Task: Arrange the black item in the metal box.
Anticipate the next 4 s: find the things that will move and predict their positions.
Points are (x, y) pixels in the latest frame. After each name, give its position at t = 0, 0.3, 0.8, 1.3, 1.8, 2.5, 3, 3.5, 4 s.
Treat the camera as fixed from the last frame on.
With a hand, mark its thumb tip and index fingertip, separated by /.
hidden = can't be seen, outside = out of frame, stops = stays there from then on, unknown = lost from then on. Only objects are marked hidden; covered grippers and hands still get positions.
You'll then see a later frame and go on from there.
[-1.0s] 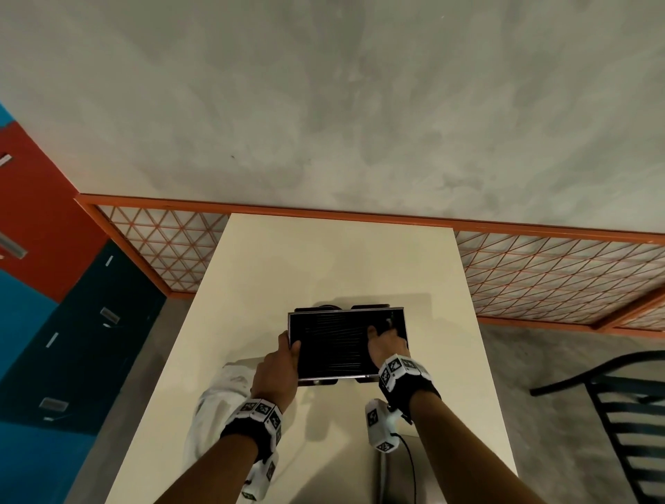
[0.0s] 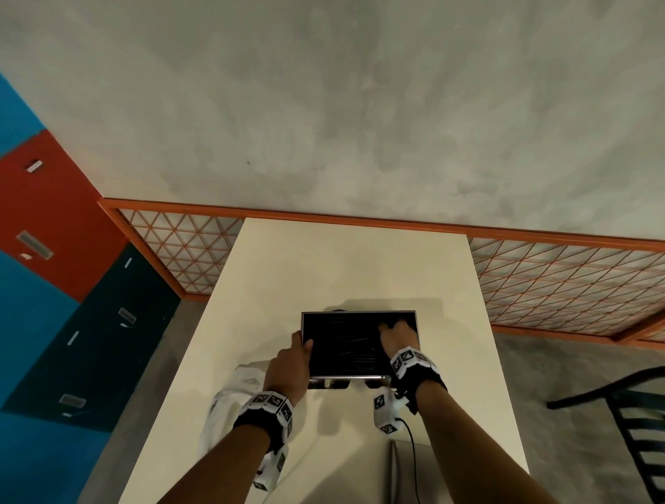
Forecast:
metal box with black contents: (359, 347) (354, 336) (357, 337) (356, 327) (356, 340) (360, 337) (353, 340) (354, 335) (355, 334)
left hand: (309, 340)/(303, 342) (310, 321)/(301, 329) (308, 329)/(302, 332) (310, 313)/(301, 327) (309, 320)/(298, 336) (309, 322)/(297, 336) (307, 322)/(296, 334) (302, 322)/(299, 325) (307, 311)/(297, 328)
right hand: (381, 325)/(390, 330) (394, 311)/(399, 299) (414, 345)/(415, 335) (409, 327)/(412, 322) (407, 332)/(412, 326) (324, 335)/(324, 321) (373, 319)/(376, 303) (406, 324)/(410, 327) (407, 330)/(410, 328)

